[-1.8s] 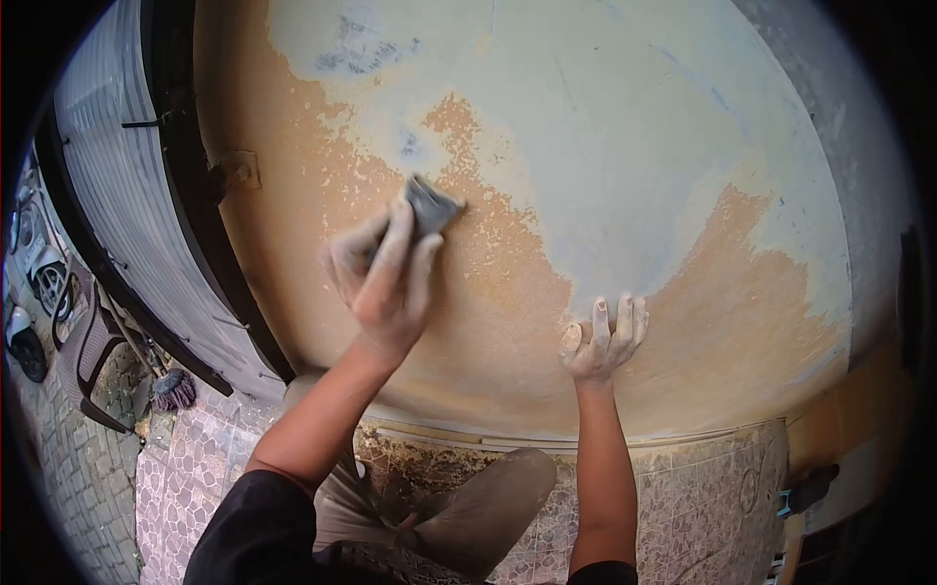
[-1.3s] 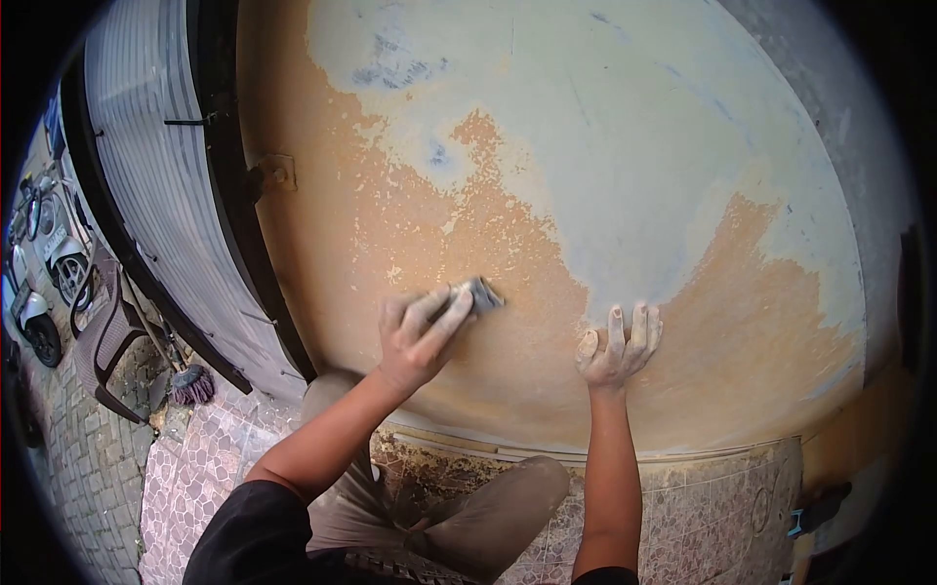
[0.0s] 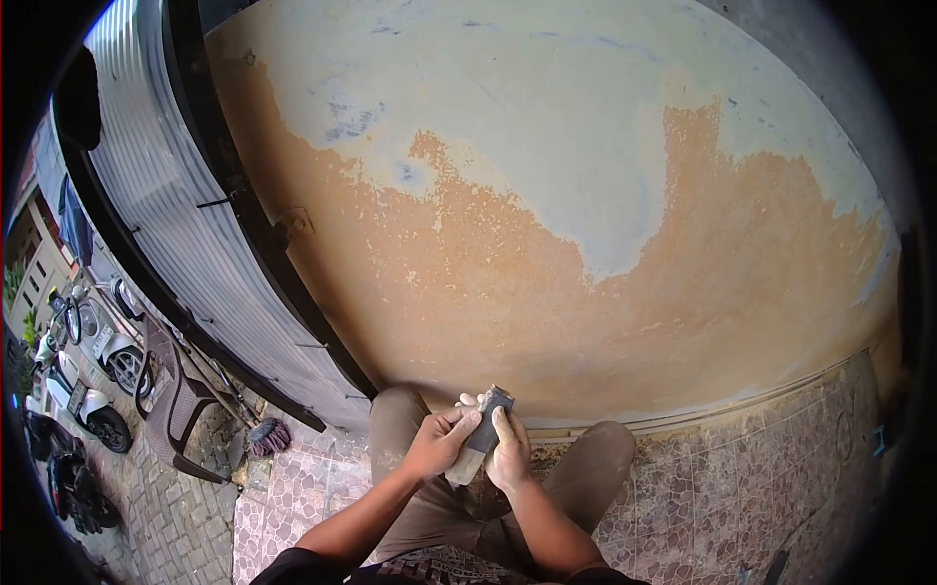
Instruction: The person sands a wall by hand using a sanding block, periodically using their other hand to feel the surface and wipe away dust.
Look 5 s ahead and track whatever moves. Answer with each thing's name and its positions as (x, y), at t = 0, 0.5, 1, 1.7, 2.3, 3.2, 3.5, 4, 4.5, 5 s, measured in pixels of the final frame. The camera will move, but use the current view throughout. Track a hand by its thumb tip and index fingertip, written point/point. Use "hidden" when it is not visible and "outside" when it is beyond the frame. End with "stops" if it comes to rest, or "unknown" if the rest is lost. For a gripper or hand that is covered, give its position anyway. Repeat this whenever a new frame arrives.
sanding block with grey sandpaper: (482, 434) (526, 439) (506, 441) (510, 445) (508, 445) (507, 449) (504, 448) (504, 448) (514, 443) (573, 307)
left hand: (475, 418)/(490, 414) (472, 378)/(463, 333) (529, 289)/(515, 238) (450, 366)/(440, 336) (439, 368)/(419, 340) (433, 366)/(405, 331) (469, 340)/(425, 289) (486, 369)/(456, 315) (462, 386)/(459, 346) (443, 370)/(429, 341)
right hand: (498, 411)/(481, 396) (541, 413)/(529, 413) (516, 415)/(505, 414) (525, 420)/(512, 423) (525, 422)/(509, 423) (523, 423)/(505, 426) (520, 423)/(502, 425) (520, 422)/(502, 425) (532, 420)/(515, 421) (566, 296)/(595, 279)

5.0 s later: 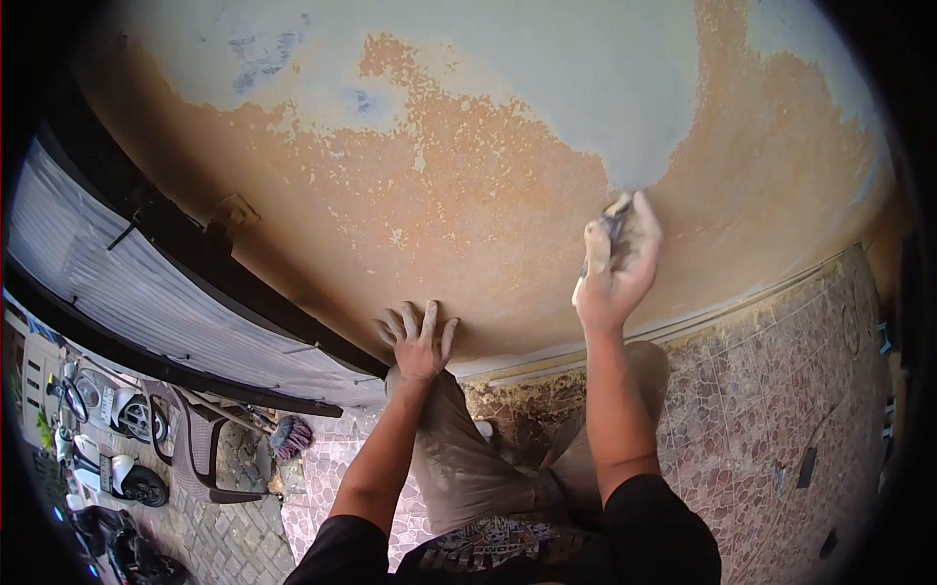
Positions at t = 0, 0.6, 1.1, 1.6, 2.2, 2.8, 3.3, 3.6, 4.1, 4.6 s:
sanding block with grey sandpaper: (608, 235) (584, 197) (581, 203) (599, 176) (484, 278) (523, 255) (533, 229) (450, 301) (462, 296) (502, 272)
left hand: (452, 325)/(429, 300) (455, 330)/(433, 302) (445, 316)/(404, 292) unknown
right hand: (598, 224)/(627, 198) (560, 180)/(612, 157) (546, 194)/(601, 169) (562, 164)/(622, 149) (484, 270)/(506, 248) (504, 261)/(525, 236) (502, 227)/(545, 199) (445, 310)/(440, 294) (468, 295)/(459, 283) (484, 280)/(499, 261)

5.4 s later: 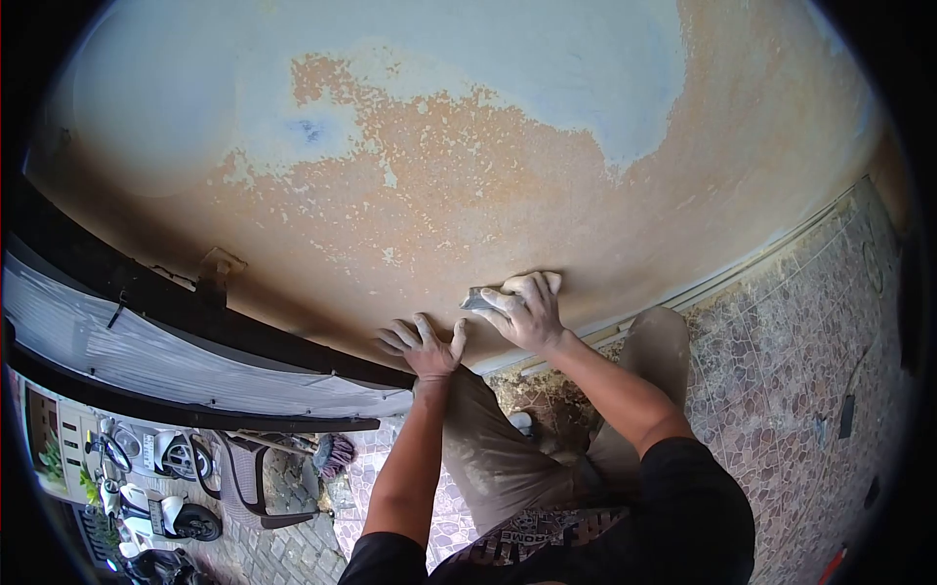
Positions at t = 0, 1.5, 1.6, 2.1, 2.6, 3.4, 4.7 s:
sanding block with grey sandpaper: (492, 300) (618, 160) (502, 245) (469, 295) (497, 285) (503, 255) (518, 256)
right hand: (478, 310)/(485, 291) (575, 156)/(623, 138) (487, 247)/(510, 222) (465, 304)/(463, 288) (496, 286)/(501, 262) (492, 265)/(505, 241) (493, 265)/(522, 240)

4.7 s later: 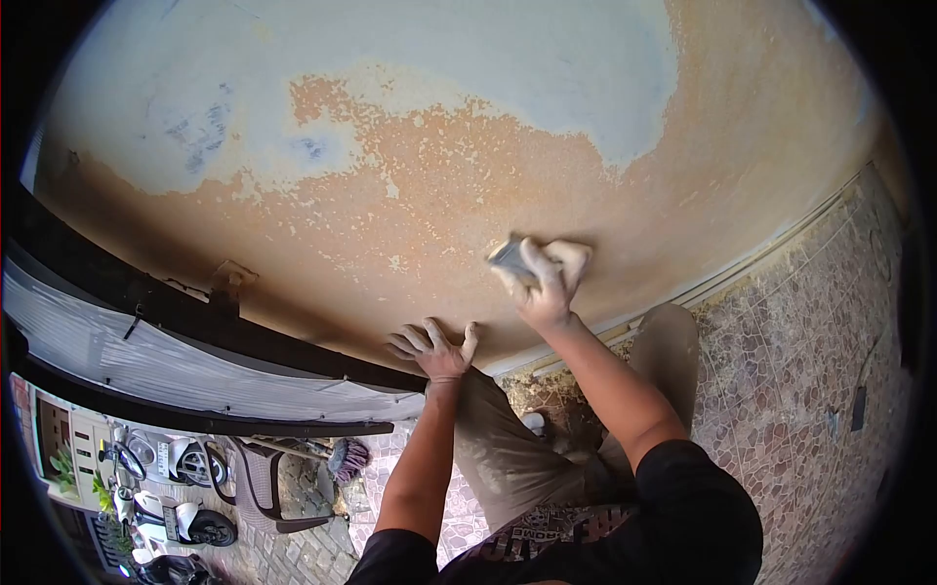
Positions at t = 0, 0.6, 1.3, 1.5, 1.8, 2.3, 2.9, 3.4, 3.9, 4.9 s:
sanding block with grey sandpaper: (523, 259) (542, 270) (556, 257) (533, 271) (490, 298) (483, 299) (614, 181) (571, 206) (529, 228) (486, 310)
right hand: (498, 268)/(525, 243) (530, 274)/(540, 250) (530, 263)/(566, 238) (519, 272)/(546, 245) (489, 296)/(502, 273) (475, 304)/(471, 283) (564, 201)/(608, 170) (523, 222)/(570, 190) (494, 246)/(534, 211) (487, 320)/(476, 302)

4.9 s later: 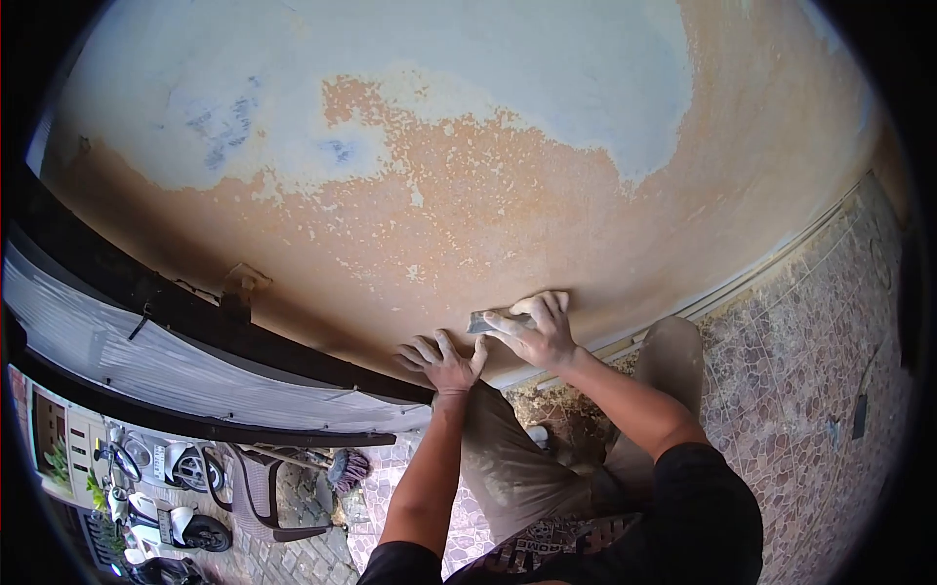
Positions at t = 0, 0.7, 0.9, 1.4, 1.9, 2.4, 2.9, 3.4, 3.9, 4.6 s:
sanding block with grey sandpaper: (498, 322) (580, 226) (499, 317) (502, 301) (558, 244) (667, 203) (671, 217) (628, 260) (650, 266) (636, 270)
right hand: (498, 332)/(489, 314) (536, 236)/(586, 207) (492, 327)/(497, 307) (499, 310)/(502, 288) (534, 255)/(573, 220) (651, 201)/(679, 188) (652, 207)/(686, 202) (605, 247)/(640, 242) (640, 258)/(662, 254) (617, 270)/(651, 255)

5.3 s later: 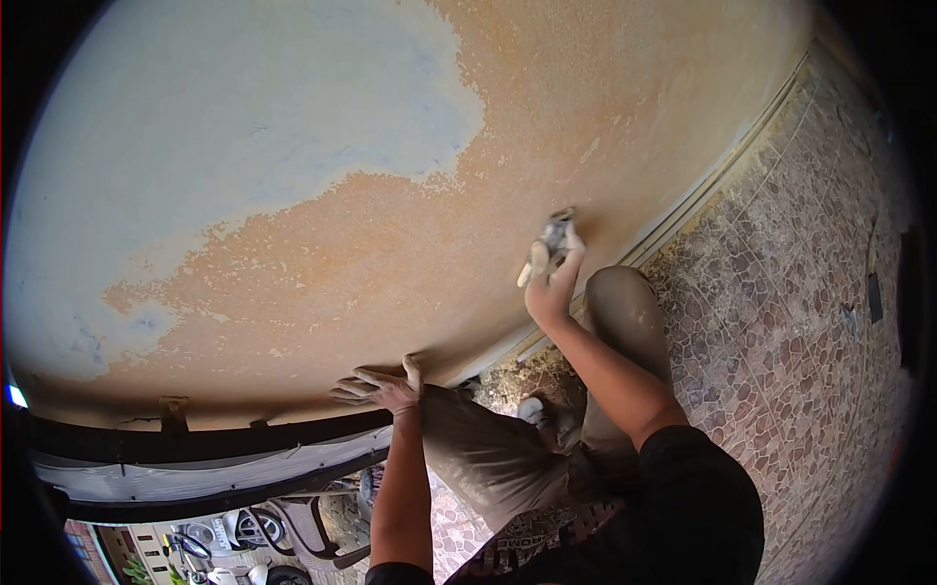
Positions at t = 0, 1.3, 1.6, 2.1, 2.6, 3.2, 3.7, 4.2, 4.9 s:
sanding block with grey sandpaper: (548, 243) (547, 230) (597, 214) (576, 208) (537, 229) (594, 244) (597, 220) (534, 233) (567, 271)
left hand: (407, 353)/(349, 369) (408, 331)/(299, 338) unknown
right hand: (548, 241)/(576, 223) (543, 240)/(566, 216) (585, 208)/(615, 197) (562, 220)/(591, 195) (549, 230)/(581, 204) (588, 226)/(612, 227) (585, 213)/(609, 209) (550, 231)/(577, 211) (561, 265)/(568, 274)

